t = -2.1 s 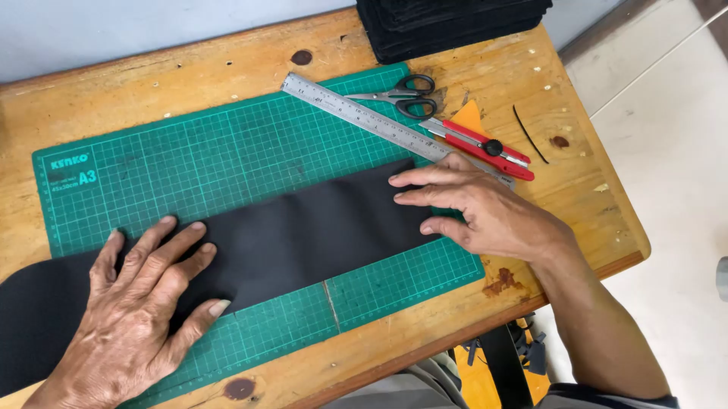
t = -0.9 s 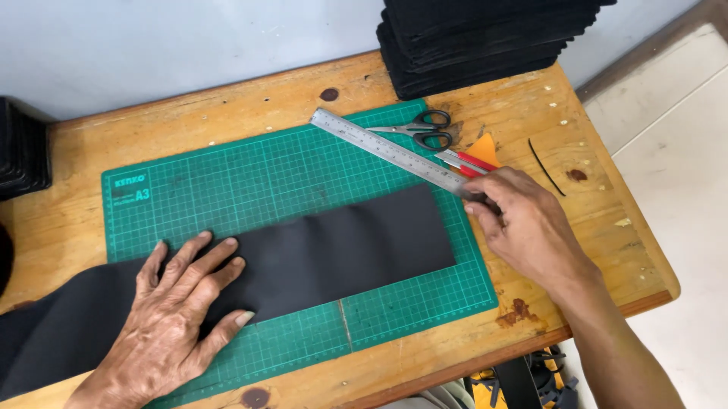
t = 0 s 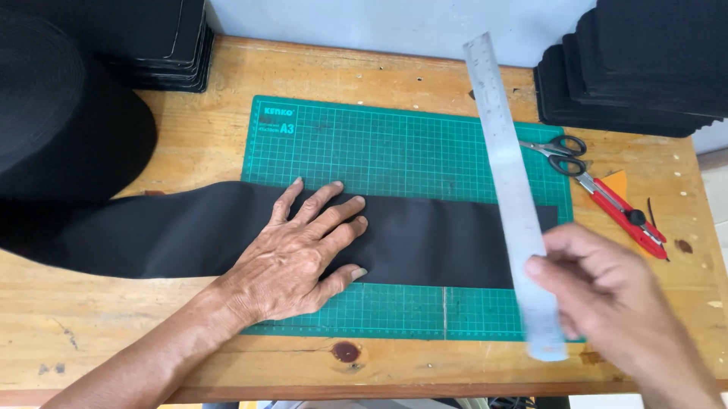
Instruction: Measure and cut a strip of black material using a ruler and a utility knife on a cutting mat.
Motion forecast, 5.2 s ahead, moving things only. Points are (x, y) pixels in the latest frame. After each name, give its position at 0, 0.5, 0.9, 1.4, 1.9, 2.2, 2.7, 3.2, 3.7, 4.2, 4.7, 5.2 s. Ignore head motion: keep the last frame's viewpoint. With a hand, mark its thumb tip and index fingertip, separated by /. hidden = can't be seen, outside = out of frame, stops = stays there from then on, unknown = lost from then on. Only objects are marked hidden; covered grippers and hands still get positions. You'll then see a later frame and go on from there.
steel ruler: (514, 199) (375, 220) (377, 216) (368, 218) (355, 215) stops
left hand: (359, 272)/(364, 223) (359, 273)/(368, 221) (358, 269)/(363, 226) (369, 279)/(371, 227) (353, 267)/(359, 215) (352, 268)/(361, 208) (356, 269)/(363, 206) (353, 268)/(364, 206) (353, 274)/(366, 206) (352, 274)/(364, 207) (357, 286)/(365, 208) (357, 287)/(365, 209)
right hand: (531, 265)/(530, 270) (399, 253)/(411, 265) (463, 257)/(467, 220) (503, 264)/(519, 226) stops

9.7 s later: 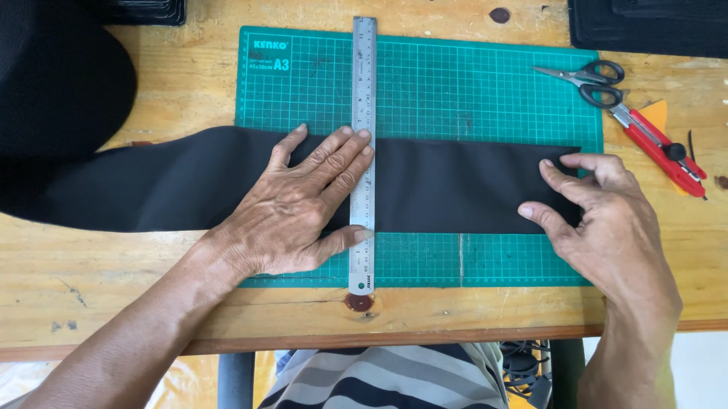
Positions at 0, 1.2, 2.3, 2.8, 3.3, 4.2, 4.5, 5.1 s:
left hand: (366, 232)/(372, 151) (366, 231)/(371, 151) (366, 234)/(371, 150) (367, 235)/(371, 151) (366, 227)/(372, 149) (365, 232)/(373, 149) (366, 234)/(372, 148) (359, 232)/(363, 169)
right hand: (527, 209)/(545, 166) (529, 210)/(544, 167) (529, 210)/(545, 168) (528, 210)/(546, 167) (528, 209)/(544, 166) (527, 209)/(546, 166) (528, 208)/(546, 165) (661, 152)/(672, 128)

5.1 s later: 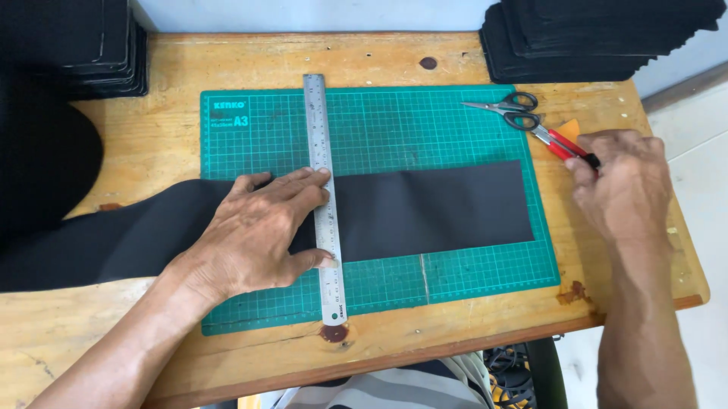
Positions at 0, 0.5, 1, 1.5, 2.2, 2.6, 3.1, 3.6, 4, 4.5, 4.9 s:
red utility knife: (569, 150) (581, 145) (544, 217) (430, 252) (380, 238) (355, 221) (347, 218) (342, 218) (341, 221) (343, 227) (345, 236)
left hand: (325, 263)/(323, 205) (326, 260)/(326, 204) (327, 260)/(322, 206) (330, 264)/(319, 214) (335, 268)/(319, 213) (333, 266)/(319, 213) (331, 262)/(320, 214) (329, 255)/(319, 217) (328, 262)/(320, 220) stops
right hand: (577, 162)/(581, 141) (591, 169)/(602, 152) (508, 245)/(554, 169) (425, 252)/(423, 199) (364, 256)/(372, 193) (342, 234)/(351, 179) (331, 231)/(346, 174) (328, 237)/(342, 175) (327, 233)/(333, 174) (325, 234)/(330, 176) (330, 247)/(331, 189)

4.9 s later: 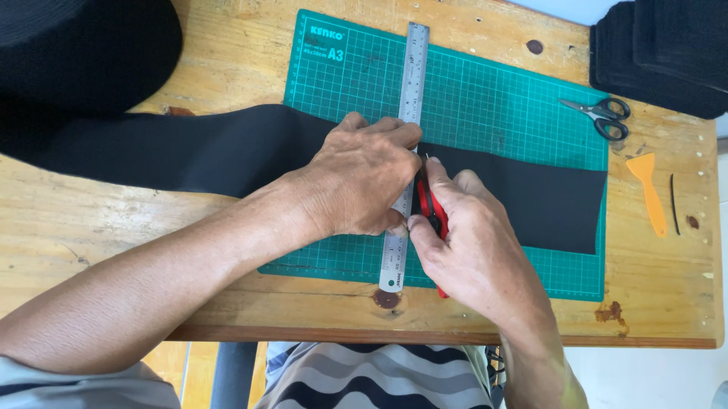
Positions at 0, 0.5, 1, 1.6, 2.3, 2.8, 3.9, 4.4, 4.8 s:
red utility knife: (430, 209) (433, 227) (436, 249) (437, 275) (436, 294) (473, 213) (434, 200) (434, 254) (430, 284)
right hand: (417, 217)/(426, 156) (419, 232)/(430, 175) (417, 256)/(430, 196) (419, 283)/(428, 219) (425, 303)/(426, 239) (459, 221)/(467, 162) (426, 204)/(426, 168) (424, 258)/(427, 203) (421, 290)/(425, 229)

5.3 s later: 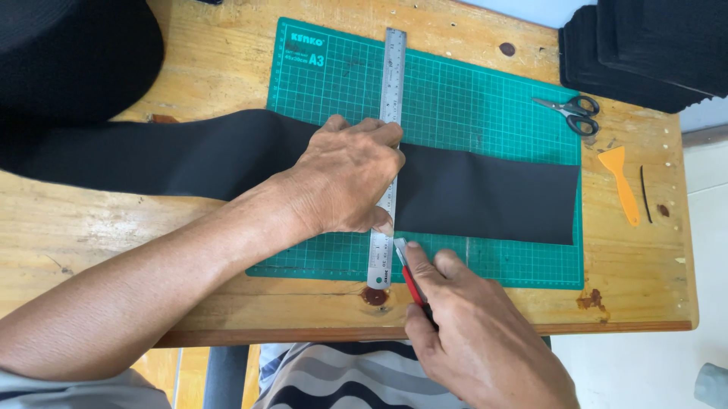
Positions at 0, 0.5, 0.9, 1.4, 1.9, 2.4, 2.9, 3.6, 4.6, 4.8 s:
red utility knife: (414, 289) (411, 259) (408, 259) (404, 280) (526, 228) (592, 220) (605, 192) (585, 250) (633, 237) (634, 227)
black rectangular piece of material: (488, 197) (488, 197) (488, 197) (488, 197) (488, 197) (487, 194) (493, 182) (489, 212) (543, 191) (537, 190)
left hand: (384, 232)/(385, 174) (382, 230)/(384, 175) (384, 232)/(382, 178) (381, 231)/(384, 176) (381, 233)/(379, 180) (379, 234)/(378, 178) (378, 232)/(375, 179) (379, 234)/(376, 181) (303, 256)/(321, 168) (290, 224)/(300, 177)
right hand: (412, 307)/(412, 241) (405, 281)/(413, 216) (403, 282)/(412, 217) (393, 296)/(402, 229) (519, 259)/(531, 203) (559, 215)/(582, 217) (572, 196)/(601, 200) (558, 250)/(572, 241) (604, 221)/(623, 232) (597, 214)/(612, 224)

